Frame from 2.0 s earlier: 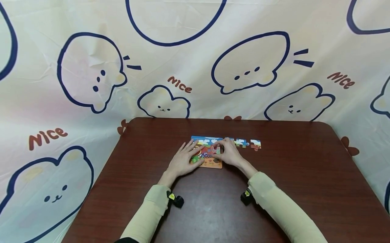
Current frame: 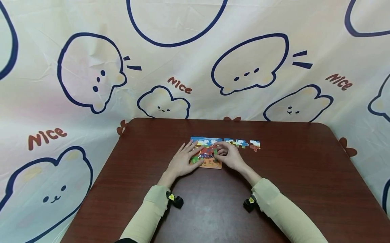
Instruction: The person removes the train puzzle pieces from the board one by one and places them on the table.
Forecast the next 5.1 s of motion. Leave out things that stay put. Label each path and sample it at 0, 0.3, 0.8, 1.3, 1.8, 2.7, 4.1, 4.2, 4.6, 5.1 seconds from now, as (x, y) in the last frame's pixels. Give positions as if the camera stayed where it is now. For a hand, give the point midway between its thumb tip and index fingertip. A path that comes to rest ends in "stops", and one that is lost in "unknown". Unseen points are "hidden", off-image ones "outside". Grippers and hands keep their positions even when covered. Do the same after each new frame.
red and green puzzle piece: (212, 151) (213, 151) (224, 150) (235, 150) (247, 153) (252, 153) (254, 155) stops
right hand: (210, 150) (212, 149) (224, 149) (235, 148) (246, 151) (251, 152) (255, 146) (253, 144) (235, 143) (210, 147)

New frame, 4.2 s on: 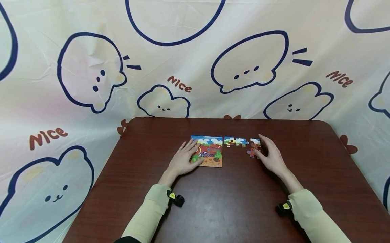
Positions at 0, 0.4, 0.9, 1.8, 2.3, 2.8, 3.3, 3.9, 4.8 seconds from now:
right hand: (253, 143) (235, 142) (210, 146) (205, 147) (205, 149) stops

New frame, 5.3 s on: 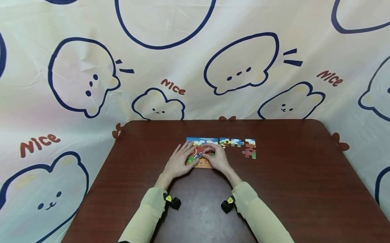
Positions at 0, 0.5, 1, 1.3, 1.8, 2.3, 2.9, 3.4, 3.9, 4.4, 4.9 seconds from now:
red puzzle piece with train wheels: (202, 152) (202, 152) (202, 152) (202, 151) (204, 151) (213, 149) (230, 151) (235, 153) stops
right hand: (198, 150) (198, 150) (199, 150) (200, 149) (202, 148) (211, 147) (228, 149) (233, 150) stops

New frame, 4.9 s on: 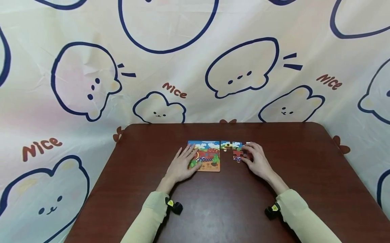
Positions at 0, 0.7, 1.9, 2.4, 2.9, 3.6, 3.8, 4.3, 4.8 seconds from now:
left hand: (196, 156) (192, 153) stops
right hand: (237, 153) (207, 151) (198, 153) (195, 154) (194, 155) stops

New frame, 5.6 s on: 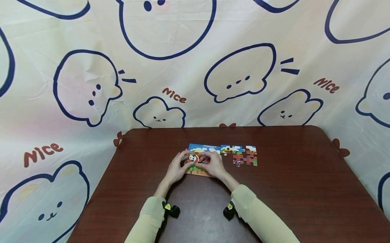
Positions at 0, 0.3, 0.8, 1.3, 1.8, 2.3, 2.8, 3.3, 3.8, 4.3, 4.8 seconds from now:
puzzle piece with train face: (193, 158) (195, 156) (214, 152) (221, 156) (224, 159) stops
left hand: (190, 158) (189, 153) (191, 156) (188, 163) (185, 163) (184, 164) (184, 163) (187, 165) (189, 167) stops
right hand: (192, 160) (193, 159) (208, 154) (219, 156) (222, 159) (223, 159) (223, 159) (212, 159) (197, 168) (197, 166) (197, 164)

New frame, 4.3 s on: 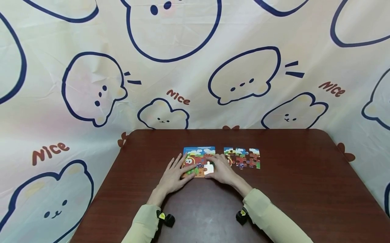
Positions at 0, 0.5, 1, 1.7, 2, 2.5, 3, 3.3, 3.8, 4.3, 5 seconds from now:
orange corner puzzle piece with rock: (209, 169) (209, 169) (210, 170) (210, 170) (210, 170) (210, 170) (213, 170) (220, 170) (235, 171) (245, 174) (254, 177)
right hand: (200, 167) (199, 166) (201, 166) (203, 167) (203, 168) (203, 168) (208, 167) (216, 167) (230, 169) (241, 172) (250, 176)

